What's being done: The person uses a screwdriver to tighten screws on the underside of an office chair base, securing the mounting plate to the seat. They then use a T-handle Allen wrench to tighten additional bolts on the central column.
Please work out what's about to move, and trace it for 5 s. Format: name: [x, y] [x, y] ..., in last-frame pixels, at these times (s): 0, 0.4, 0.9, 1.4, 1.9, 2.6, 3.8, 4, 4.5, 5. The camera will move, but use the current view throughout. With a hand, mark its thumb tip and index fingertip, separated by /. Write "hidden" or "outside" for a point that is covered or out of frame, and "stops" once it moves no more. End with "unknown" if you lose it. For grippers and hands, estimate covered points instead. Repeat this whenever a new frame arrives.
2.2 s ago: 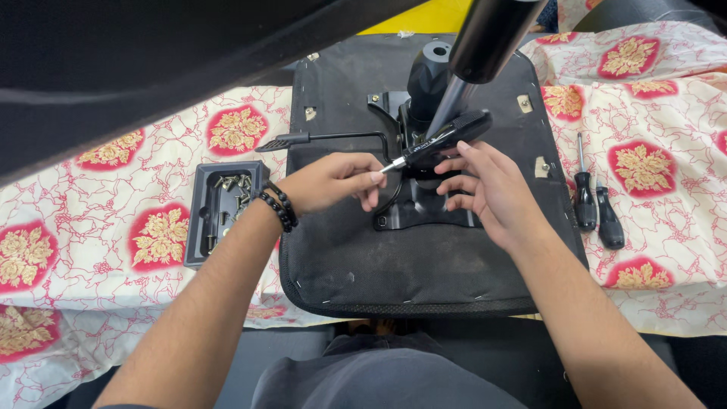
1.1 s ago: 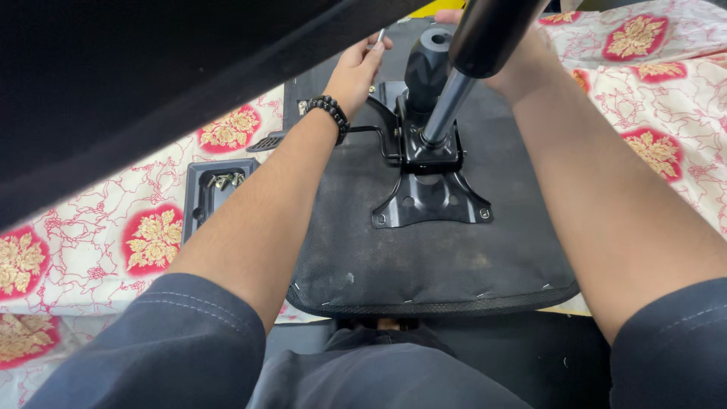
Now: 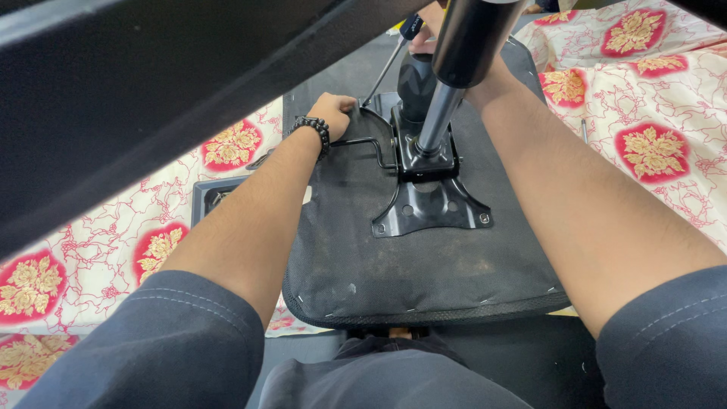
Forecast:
black-handled screwdriver: [403, 40] [402, 39] [406, 36] [405, 42] [404, 47] [376, 55] [375, 56] [371, 63] [372, 66] [376, 34]
left hand: [338, 117]/[357, 103] [345, 119]/[360, 104] [344, 118]/[356, 101] [346, 111]/[365, 100] [346, 108]/[369, 97] [384, 66]/[379, 53] [382, 45]/[376, 39] [375, 46]/[370, 32] [381, 41]/[368, 31] [389, 46]/[373, 36]

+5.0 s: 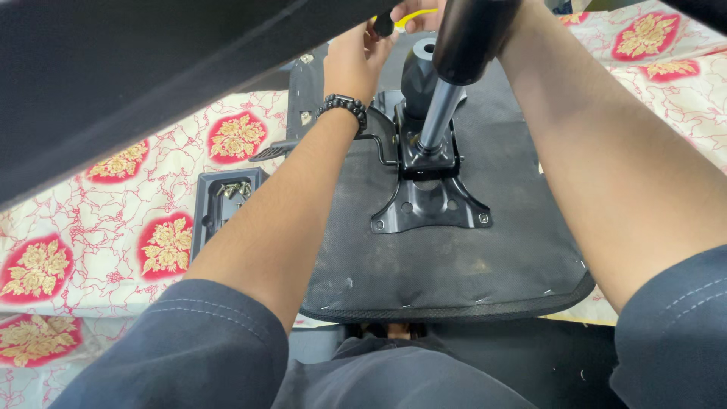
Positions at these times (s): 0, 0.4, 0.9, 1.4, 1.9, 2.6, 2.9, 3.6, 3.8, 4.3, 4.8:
black-handled screwdriver: [383, 27] [384, 31] [385, 50] [386, 34] [393, 33] [394, 34] [393, 31] [402, 29] stops
left hand: [395, 39]/[380, 29] [389, 43]/[379, 31] [393, 40]/[382, 35] [406, 38]/[382, 26] [402, 43]/[385, 29] [399, 41]/[380, 15] [400, 39]/[388, 13] [409, 44]/[393, 15] [408, 42]/[395, 27] [414, 34]/[400, 20] [413, 32]/[388, 15]
right hand: [411, 24]/[407, 17] [423, 28]/[406, 30] [414, 12]/[405, 25] [417, 45]/[412, 33] outside outside outside outside outside outside outside

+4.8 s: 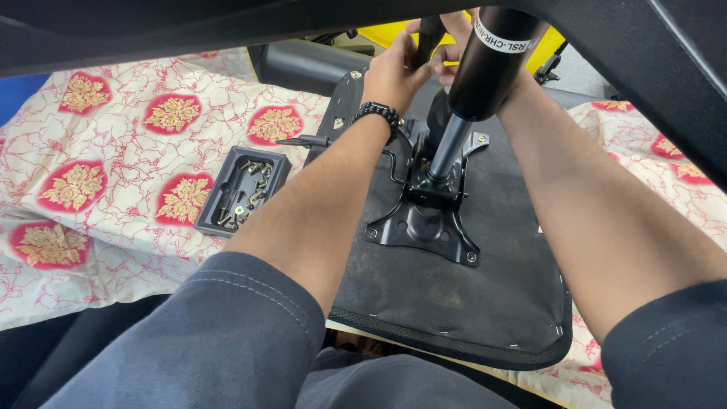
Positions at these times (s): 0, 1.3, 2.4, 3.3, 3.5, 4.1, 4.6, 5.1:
left hand: [432, 69]/[414, 50] [382, 138]/[392, 118] [391, 130]/[391, 113] [386, 133]/[389, 118] [384, 133]/[391, 115] [388, 134]/[391, 115] [409, 80]/[404, 59] [418, 67]/[411, 65]
right hand: [446, 2]/[437, 10] [501, 5]/[457, 34] [451, 66]/[449, 71] [455, 45]/[465, 55] [452, 28]/[449, 48] [435, 14]/[434, 32] [436, 34]/[426, 25] [434, 25]/[433, 34]

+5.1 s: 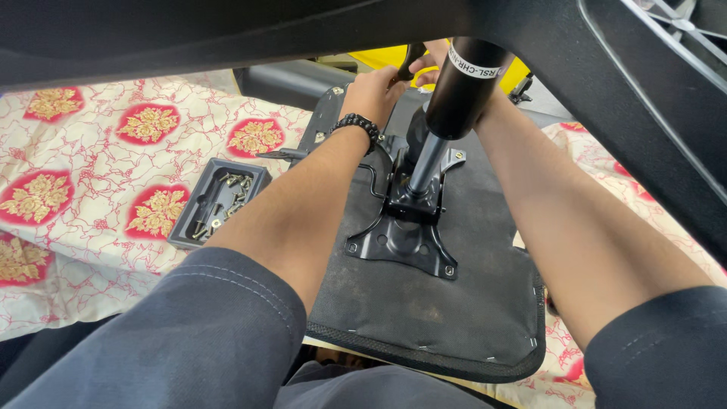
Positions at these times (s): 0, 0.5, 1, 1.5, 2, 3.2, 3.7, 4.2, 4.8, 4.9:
black-handled screwdriver: [402, 75] [398, 76] [399, 77] [396, 77] [395, 80] [397, 80] stops
left hand: [405, 83]/[398, 81] [406, 83]/[394, 82] [403, 87]/[397, 82] [402, 90]/[393, 87] [397, 94]/[390, 91] [395, 101]/[388, 100] [397, 101]/[392, 98] [398, 103]/[389, 100] stops
right hand: [420, 44]/[419, 52] [423, 56]/[416, 64] [418, 56]/[416, 57] [415, 48]/[412, 55] [419, 77]/[401, 66] [425, 68]/[420, 74] [417, 74]/[416, 68] [412, 82]/[407, 80] [415, 82]/[405, 52] [412, 84]/[404, 54]

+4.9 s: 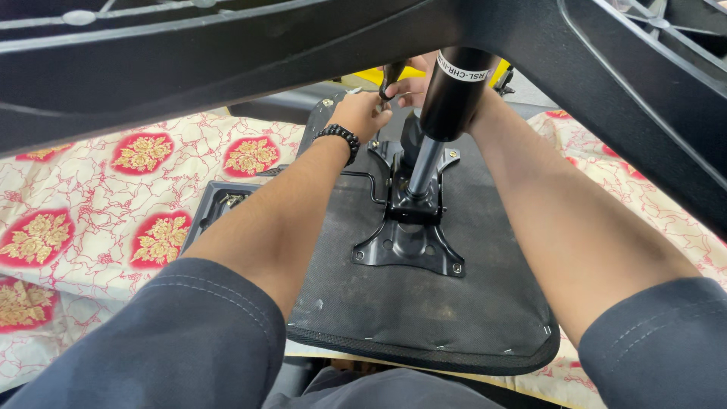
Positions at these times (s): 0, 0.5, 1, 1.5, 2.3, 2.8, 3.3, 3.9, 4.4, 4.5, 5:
black-handled screwdriver: [385, 94] [391, 98] [389, 95] [396, 100] [472, 91] [526, 237] [543, 240] [543, 252] [539, 247] [539, 251] [532, 242]
left hand: [388, 113]/[381, 113] [389, 116]/[382, 115] [396, 107]/[389, 104] [402, 112]/[389, 113] [368, 154]/[371, 140] [368, 145]/[361, 141] [364, 145]/[358, 138] [360, 147]/[360, 143] [357, 147]/[367, 137] [357, 145]/[368, 138] [363, 143]/[361, 140]
right hand: [401, 91]/[391, 65] [417, 53]/[400, 66] [404, 81]/[389, 72] [432, 58]/[421, 68] [530, 77]/[515, 75] [606, 264]/[573, 262] [592, 282]/[576, 280] [569, 288]/[575, 283] [546, 282]/[543, 264] [546, 280]/[539, 263] [444, 234]/[445, 229]

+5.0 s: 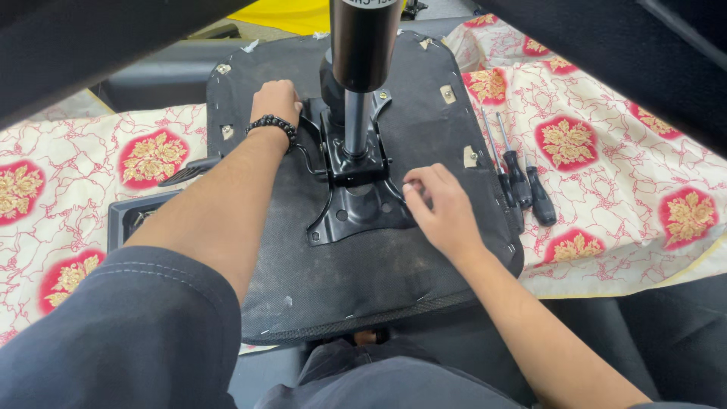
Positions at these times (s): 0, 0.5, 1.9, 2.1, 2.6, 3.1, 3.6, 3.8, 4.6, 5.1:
right hand: [414, 188]/[414, 181] [378, 206]/[387, 182] [382, 200]/[391, 169] [382, 199]/[391, 169] stops

